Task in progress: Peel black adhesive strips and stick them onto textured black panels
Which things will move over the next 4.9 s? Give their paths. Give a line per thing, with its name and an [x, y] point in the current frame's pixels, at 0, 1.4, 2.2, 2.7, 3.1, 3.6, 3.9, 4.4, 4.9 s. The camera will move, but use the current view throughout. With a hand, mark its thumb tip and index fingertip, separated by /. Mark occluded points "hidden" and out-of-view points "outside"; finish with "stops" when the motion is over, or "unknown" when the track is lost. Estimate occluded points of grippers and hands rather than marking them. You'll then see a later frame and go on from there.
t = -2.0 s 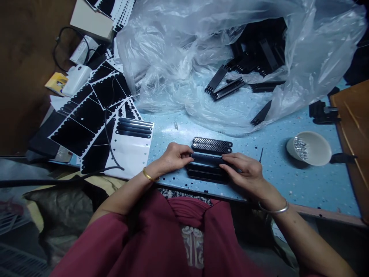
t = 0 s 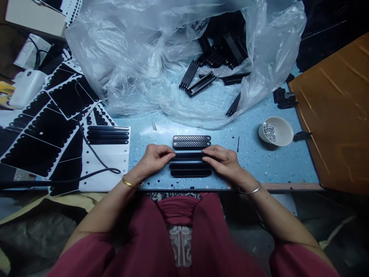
white backing sheet with black strips: [105, 158] [105, 158] [105, 158] [105, 158] [105, 158] [105, 158] [105, 163] [112, 206] [186, 246]
black adhesive strip: [108, 129] [108, 129] [108, 129] [108, 129] [108, 129] [108, 129] [104, 129] [127, 168] [196, 221]
black adhesive strip: [108, 137] [108, 137] [108, 137] [108, 137] [108, 137] [108, 137] [104, 140] [121, 188] [191, 245]
left hand: [174, 155]/[175, 157] [177, 159]/[178, 154] [176, 159]/[178, 155] [176, 158]/[178, 158] [174, 157]/[176, 161] [167, 161]/[160, 166] [173, 173]/[163, 174] [78, 181]/[70, 164] [188, 253]/[187, 238]
right hand: [204, 158]/[201, 153] [205, 153]/[208, 158] [197, 153]/[205, 160] [188, 156]/[203, 157] [203, 151]/[205, 162] [121, 140]/[121, 134] [112, 144]/[111, 138] [119, 191]/[133, 187] [206, 237]/[195, 227]

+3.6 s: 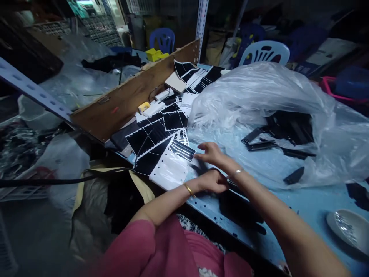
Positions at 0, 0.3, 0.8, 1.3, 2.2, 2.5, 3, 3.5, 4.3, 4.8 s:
white backing sheet with black strips: [172, 165] [171, 165] [192, 197] [244, 276] outside [209, 242] [211, 248] [225, 239] hidden hidden
black adhesive strip: [184, 145] [182, 143] [211, 177] [261, 257] outside [292, 269] [284, 244] [278, 232] [249, 197] [258, 194]
black adhesive strip: [182, 152] [180, 150] [205, 188] outside outside [211, 237] [216, 243] hidden hidden hidden
left hand: [225, 189]/[219, 189] [227, 203]/[218, 199] [195, 169]/[191, 157] [263, 274]/[256, 264] outside/[249, 272] [205, 229]/[200, 225] [203, 240]/[205, 225] [228, 232]/[223, 234] [241, 198]/[236, 202] [218, 173]/[211, 183]
right hand: [195, 156]/[197, 152] [184, 155]/[187, 151] [214, 188]/[214, 192] outside/[262, 261] outside [326, 276]/[320, 268] [276, 240]/[278, 239] [271, 230]/[273, 230] [253, 208]/[253, 200] [259, 201]/[258, 194]

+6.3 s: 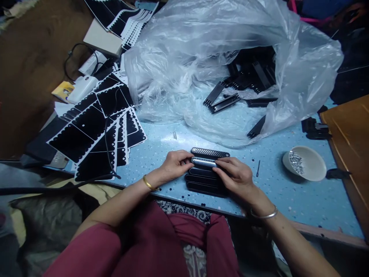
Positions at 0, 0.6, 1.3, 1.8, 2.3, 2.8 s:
black adhesive strip: [204, 162] [203, 162] [203, 161] [204, 161] [205, 162] [212, 164]
right hand: [216, 167]/[213, 164] [213, 166]/[210, 164] [212, 166]/[210, 163] [213, 165]/[211, 161] [215, 166]/[211, 161] [239, 166]/[237, 162]

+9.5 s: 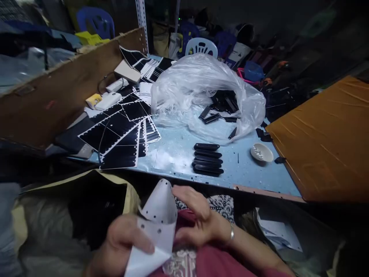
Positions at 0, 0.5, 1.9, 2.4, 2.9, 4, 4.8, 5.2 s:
white backing sheet with black strips: [155, 229] [187, 185] [235, 207] [217, 198] [204, 185] [209, 187] [207, 199] [201, 200]
black adhesive strip: hidden hidden hidden hidden [200, 161] [215, 170] [209, 177] [239, 171]
left hand: [141, 241]/[139, 237] [182, 155]/[179, 151] [245, 171]/[244, 173] unknown
right hand: [177, 244]/[174, 193] [219, 188]/[216, 192] unknown

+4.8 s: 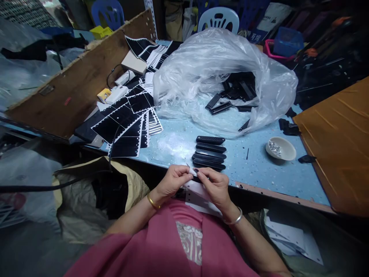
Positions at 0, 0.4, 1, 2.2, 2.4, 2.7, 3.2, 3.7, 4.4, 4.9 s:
black adhesive strip: [199, 175] [238, 170] [211, 152] [212, 138] [209, 146] [233, 129] [210, 139] [208, 138] stops
left hand: [196, 177]/[195, 179] [183, 186]/[181, 188] [212, 153]/[206, 158] [196, 141]/[195, 146] [194, 144]/[193, 149] [195, 139]/[193, 133] [196, 139]/[199, 135] stops
right hand: [198, 173]/[195, 173] [244, 159]/[243, 162] [212, 158]/[210, 153] [220, 146]/[217, 146] [219, 149]/[216, 149] [236, 135]/[236, 134] [221, 140]/[219, 139] [219, 139]/[216, 138] stops

